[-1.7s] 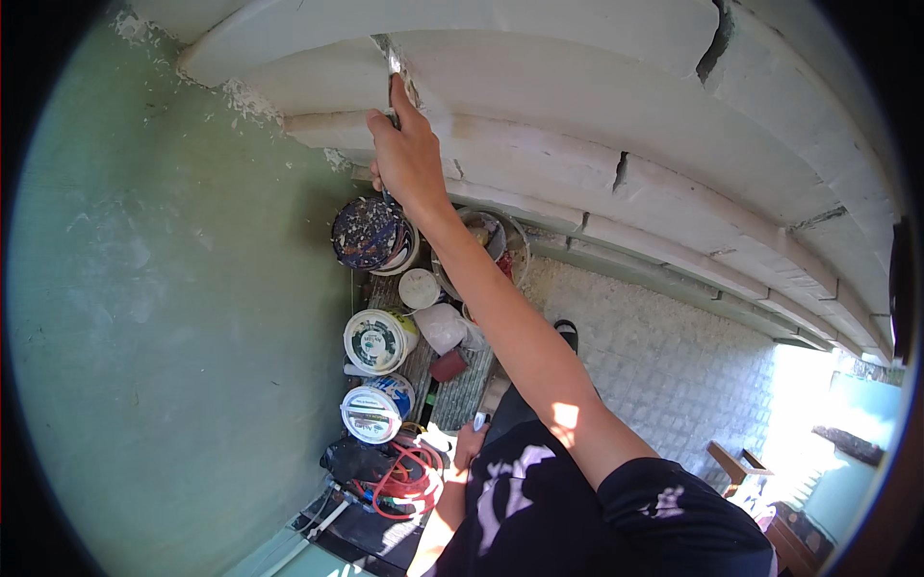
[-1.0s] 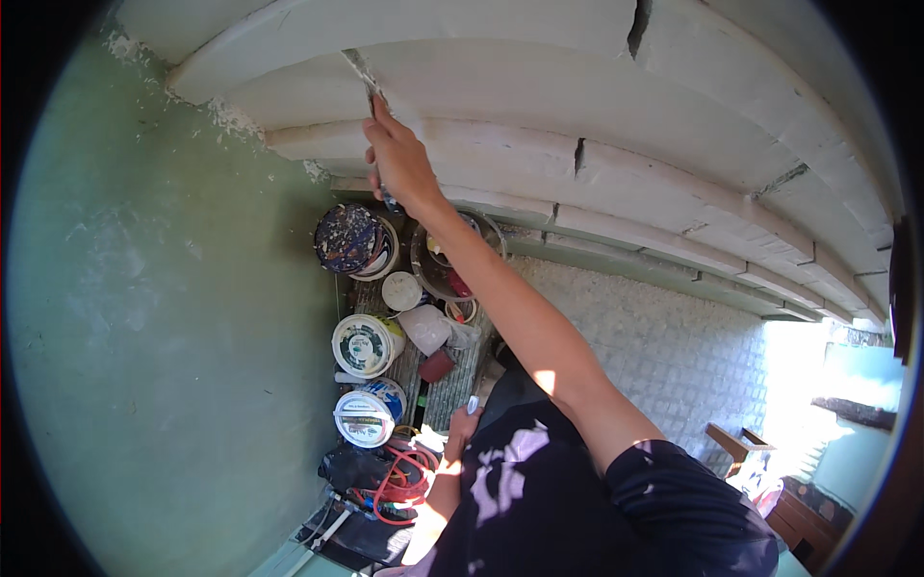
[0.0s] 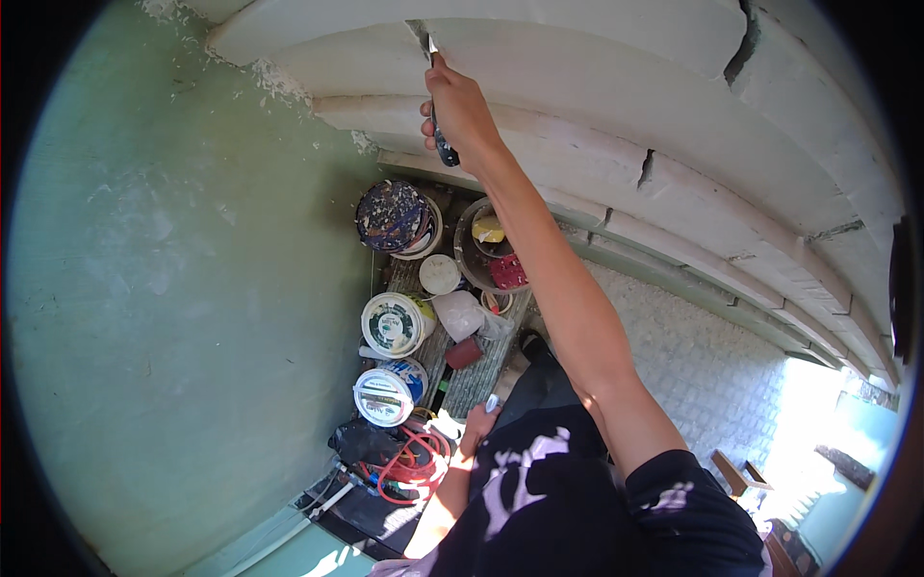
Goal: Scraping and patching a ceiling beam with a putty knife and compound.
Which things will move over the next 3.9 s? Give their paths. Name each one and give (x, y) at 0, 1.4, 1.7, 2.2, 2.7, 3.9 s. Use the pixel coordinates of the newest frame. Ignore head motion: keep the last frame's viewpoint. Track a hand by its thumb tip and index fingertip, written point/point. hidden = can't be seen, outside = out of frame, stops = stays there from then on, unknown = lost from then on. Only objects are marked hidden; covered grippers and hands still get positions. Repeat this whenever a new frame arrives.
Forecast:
putty knife with black handle: (436, 101) (685, 223) (687, 224) (688, 225) (689, 240) (669, 235)
white tube of patching compound: (491, 405) (653, 246) (654, 226) (652, 221) (649, 229) (642, 236)
left hand: (498, 409)/(488, 409) (662, 221)/(663, 225) (660, 204)/(663, 211) (661, 199)/(663, 210) (660, 209)/(663, 217) (642, 208)/(648, 216)
right hand: (429, 79)/(432, 63) (688, 242)/(693, 231) (691, 243)/(690, 228) (698, 238)/(685, 209) (686, 246)/(675, 213) (670, 239)/(656, 210)

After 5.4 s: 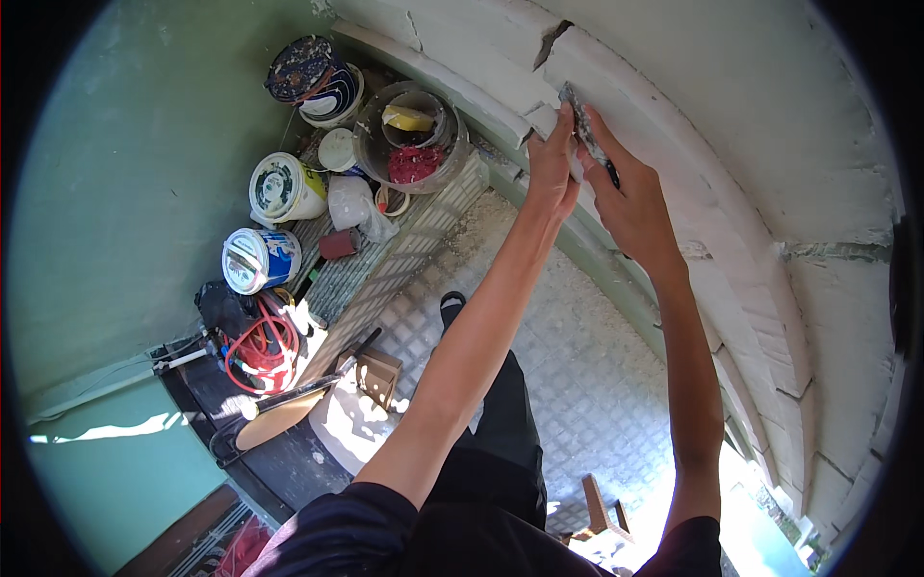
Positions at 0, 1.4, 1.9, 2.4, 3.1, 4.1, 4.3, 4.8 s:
putty knife with black handle: (603, 159) (599, 152) (606, 155) (599, 140) (596, 142) (602, 150) (599, 161) (600, 152)
white tube of patching compound: (556, 138) (549, 133) (565, 126) (552, 124) (552, 126) (559, 132) (556, 131) (516, 222)
left hand: (563, 107)/(577, 104) (560, 104)/(572, 111) (578, 101)/(584, 127) (561, 96)/(572, 118) (566, 97)/(577, 120) (575, 108)/(584, 131) (574, 110)/(583, 132) (542, 215)/(534, 235)
right hand: (594, 165)/(589, 114) (588, 157)/(587, 116) (602, 159)/(602, 112) (596, 130)/(589, 81) (597, 146)/(594, 104) (602, 148)/(597, 112) (594, 130)/(586, 111) (597, 145)/(602, 146)

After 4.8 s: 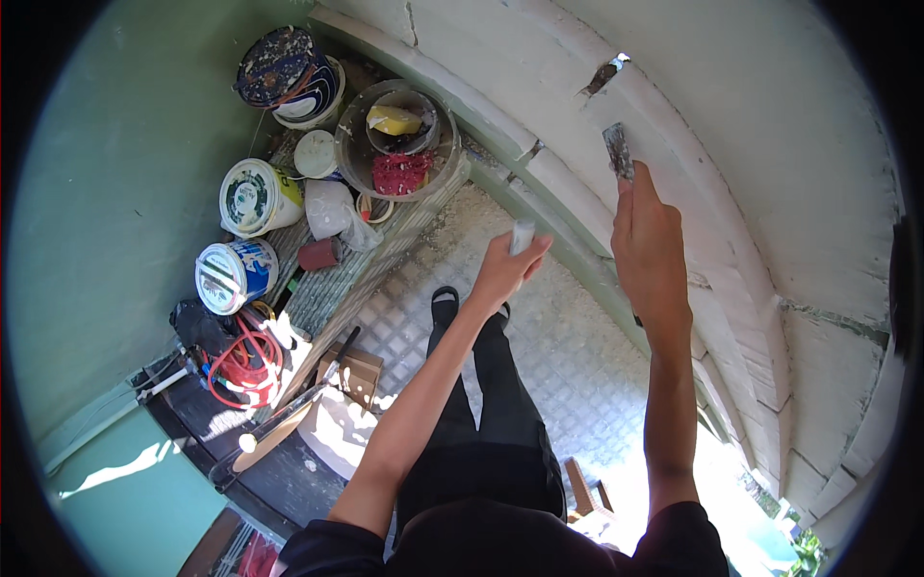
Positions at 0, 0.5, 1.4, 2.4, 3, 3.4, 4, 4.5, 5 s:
putty knife with black handle: (627, 195) (622, 189) (623, 180) (590, 154) (583, 169) (570, 149) (582, 204) (725, 301) (722, 292)
white tube of patching compound: (520, 245) (430, 345) (418, 363) (417, 367) (409, 365) (395, 361) (403, 347) (602, 315) (692, 294)
left hand: (548, 240)/(538, 259) (440, 346)/(429, 346) (428, 368)/(416, 367) (427, 367)/(417, 368) (423, 364)/(413, 369) (409, 362)/(397, 365) (416, 353)/(402, 354) (627, 311)/(623, 311) (717, 277)/(712, 291)
right hand: (626, 188)/(628, 186) (620, 181)/(621, 169) (621, 180)/(624, 172) (593, 169)/(593, 169) (587, 178)/(589, 176) (575, 166)/(580, 167) (591, 214)/(592, 209) (724, 307)/(725, 301) (717, 301)/(716, 299)

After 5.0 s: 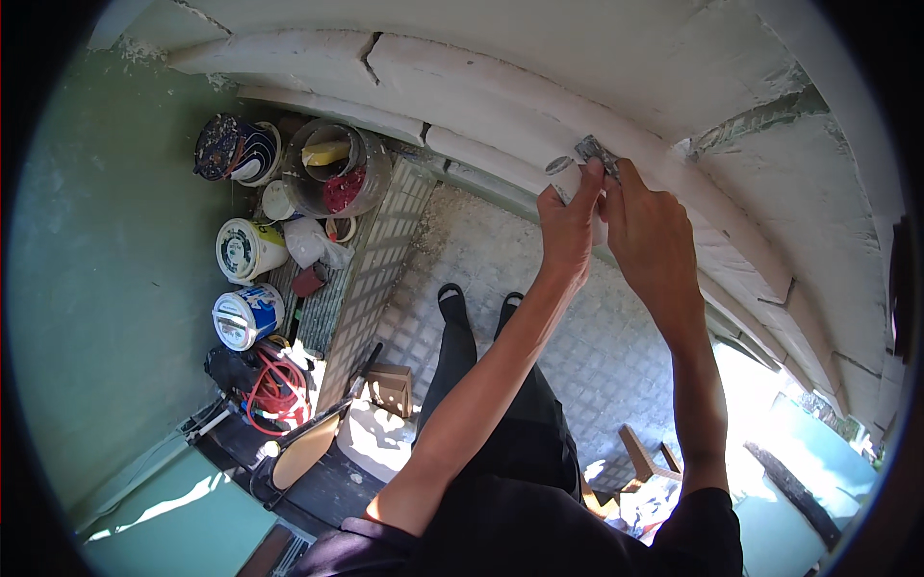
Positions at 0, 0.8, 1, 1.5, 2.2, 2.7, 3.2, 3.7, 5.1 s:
putty knife with black handle: (615, 175) (606, 174) (608, 174) (599, 158) (599, 167) (610, 175) (615, 176) (608, 168) (586, 156)
white tube of patching compound: (572, 189) (568, 193) (570, 193) (554, 184) (559, 186) (568, 192) (573, 193) (564, 186) (543, 178)
left hand: (590, 159)/(600, 178) (585, 161)/(593, 183) (586, 158)/(596, 179) (572, 151)/(582, 168) (580, 157)/(588, 168) (582, 156)/(594, 178) (586, 158)/(595, 181) (581, 153)/(593, 178) (556, 149)/(563, 153)
right hand: (609, 186)/(617, 186) (596, 192)/(613, 198) (602, 191)/(617, 193) (589, 180)/(605, 184) (591, 189)/(610, 191) (598, 187)/(612, 196) (601, 191)/(615, 196) (601, 187)/(612, 190) (579, 184)/(597, 188)

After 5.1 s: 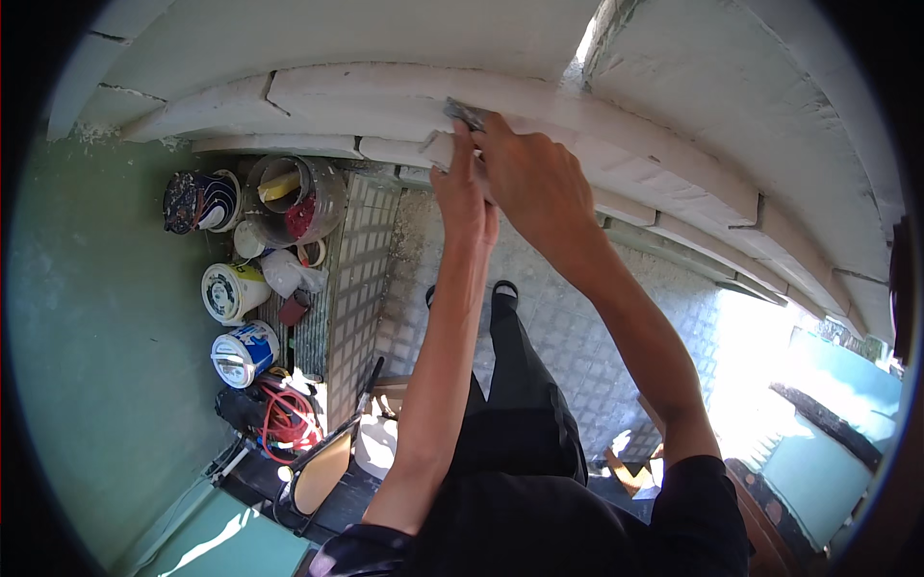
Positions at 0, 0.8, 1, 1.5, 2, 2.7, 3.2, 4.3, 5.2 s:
putty knife with black handle: (487, 127) (521, 134) (504, 136) (505, 149) (591, 101) (607, 100) (597, 88) (583, 87) (495, 74)
white tube of patching compound: (455, 160) (484, 164) (472, 168) (470, 179) (488, 244) (459, 260) (458, 266) (444, 310) (422, 318)
left hand: (458, 129)/(471, 131) (493, 130)/(506, 143) (478, 132)/(491, 140) (476, 142)/(489, 158) (512, 220)/(524, 234) (479, 236)/(488, 246) (476, 242)/(487, 253) (463, 292)/(469, 301) (438, 301)/(444, 312)
right hand: (485, 155)/(508, 154) (514, 156)/(530, 157) (506, 156)/(525, 159) (502, 166)/(518, 172) (596, 102)/(604, 102) (589, 106)/(605, 121) (592, 97)/(600, 102) (585, 95)/(592, 103) (505, 92)/(524, 99)

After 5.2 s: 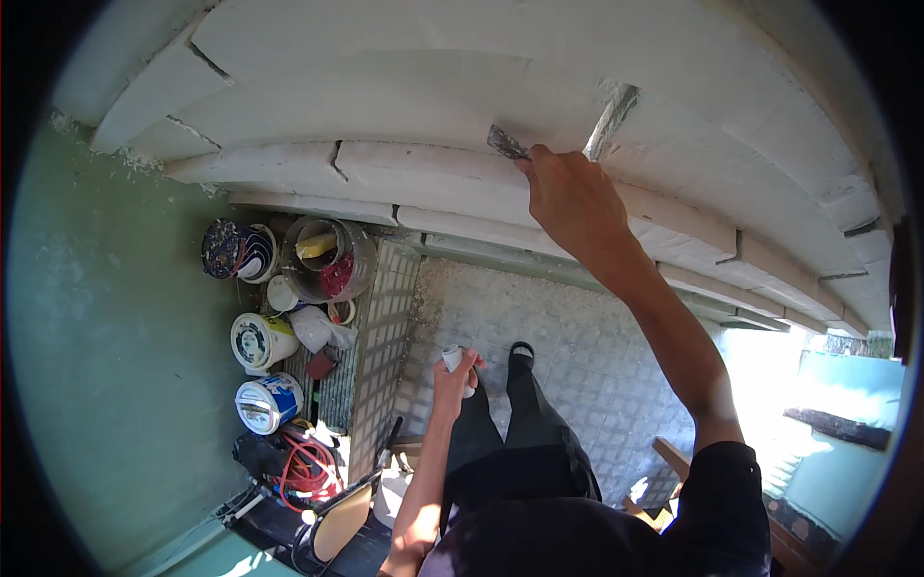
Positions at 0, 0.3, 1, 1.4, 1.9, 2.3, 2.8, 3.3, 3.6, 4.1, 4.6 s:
putty knife with black handle: (528, 157) (578, 165) (540, 156) (607, 241) (645, 169) (620, 166) (644, 181) (638, 170) (617, 161) (607, 243) (622, 251)
white tube of patching compound: (456, 368) (448, 375) (456, 371) (460, 364) (495, 368) (524, 364) (486, 377) (496, 371) (516, 379) (511, 376) (491, 378)
left hand: (470, 352)/(475, 362) (462, 358)/(468, 367) (471, 355)/(475, 366) (477, 350)/(481, 359) (513, 354)/(517, 364) (545, 355)/(545, 367) (506, 369)/(506, 378) (516, 371)/(513, 381) (534, 376)/(529, 387) (531, 370)/(527, 383) (511, 372)/(510, 382)
right hand: (538, 173)/(550, 177) (574, 174)/(588, 182) (542, 171)/(553, 177) (606, 234)/(607, 242) (642, 178)/(646, 178) (610, 173)/(618, 176) (640, 190)/(649, 197) (635, 180)/(643, 184) (624, 177)/(634, 183) (607, 207)/(589, 218) (625, 198)/(611, 186)

